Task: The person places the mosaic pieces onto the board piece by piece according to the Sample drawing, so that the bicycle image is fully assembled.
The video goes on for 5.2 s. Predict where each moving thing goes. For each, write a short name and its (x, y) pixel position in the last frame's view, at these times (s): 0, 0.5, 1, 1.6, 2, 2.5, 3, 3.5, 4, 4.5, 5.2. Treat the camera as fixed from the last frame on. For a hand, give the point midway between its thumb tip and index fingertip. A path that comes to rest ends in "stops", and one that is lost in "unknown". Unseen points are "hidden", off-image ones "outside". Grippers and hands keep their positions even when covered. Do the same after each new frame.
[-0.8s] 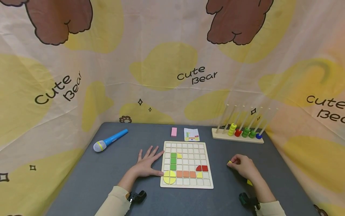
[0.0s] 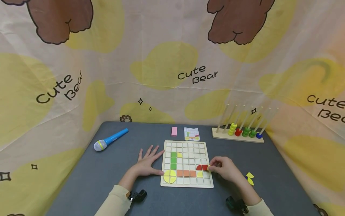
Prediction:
yellow quarter-circle mosaic piece: (250, 175) (250, 175) (250, 175) (250, 175) (250, 175) (249, 175) (249, 175) (249, 175) (249, 175) (241, 167) (222, 167)
right hand: (208, 167) (203, 173) (203, 175) (208, 173) (223, 169) (239, 169) (250, 174) (248, 175) (248, 176) (241, 169) (221, 166)

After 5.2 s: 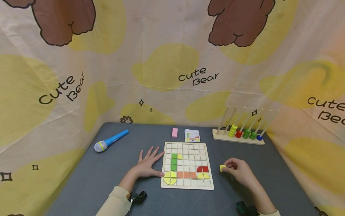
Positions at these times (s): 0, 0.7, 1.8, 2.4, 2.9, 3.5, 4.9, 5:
yellow quarter-circle mosaic piece: (222, 168) (209, 177) (207, 183) stops
yellow quarter-circle mosaic piece: (251, 183) (251, 183) (251, 183) (250, 182) (250, 182) (251, 183) (228, 167) (225, 167)
right hand: (221, 168) (208, 176) (206, 181) (230, 177) (243, 181) (247, 185) (223, 169) (222, 169)

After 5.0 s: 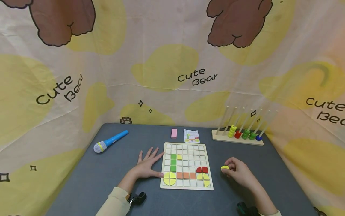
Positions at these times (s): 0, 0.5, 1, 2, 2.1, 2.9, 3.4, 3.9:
yellow quarter-circle mosaic piece: (225, 167) (212, 169) (202, 175) (200, 182) stops
right hand: (222, 169) (210, 168) (201, 175) (197, 182) (197, 183) (202, 181) (206, 177) (224, 173)

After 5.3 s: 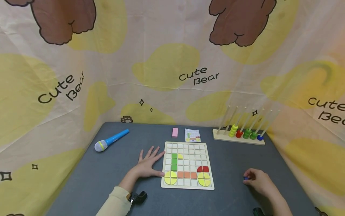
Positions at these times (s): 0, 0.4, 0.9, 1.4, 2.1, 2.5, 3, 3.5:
small dark blue mosaic piece: (246, 178) (240, 176) (225, 170) (215, 170) (197, 176) (188, 180) (186, 181) hidden
right hand: (242, 180) (236, 178) (221, 173) (212, 172) (196, 176) (187, 181) (185, 183) unknown

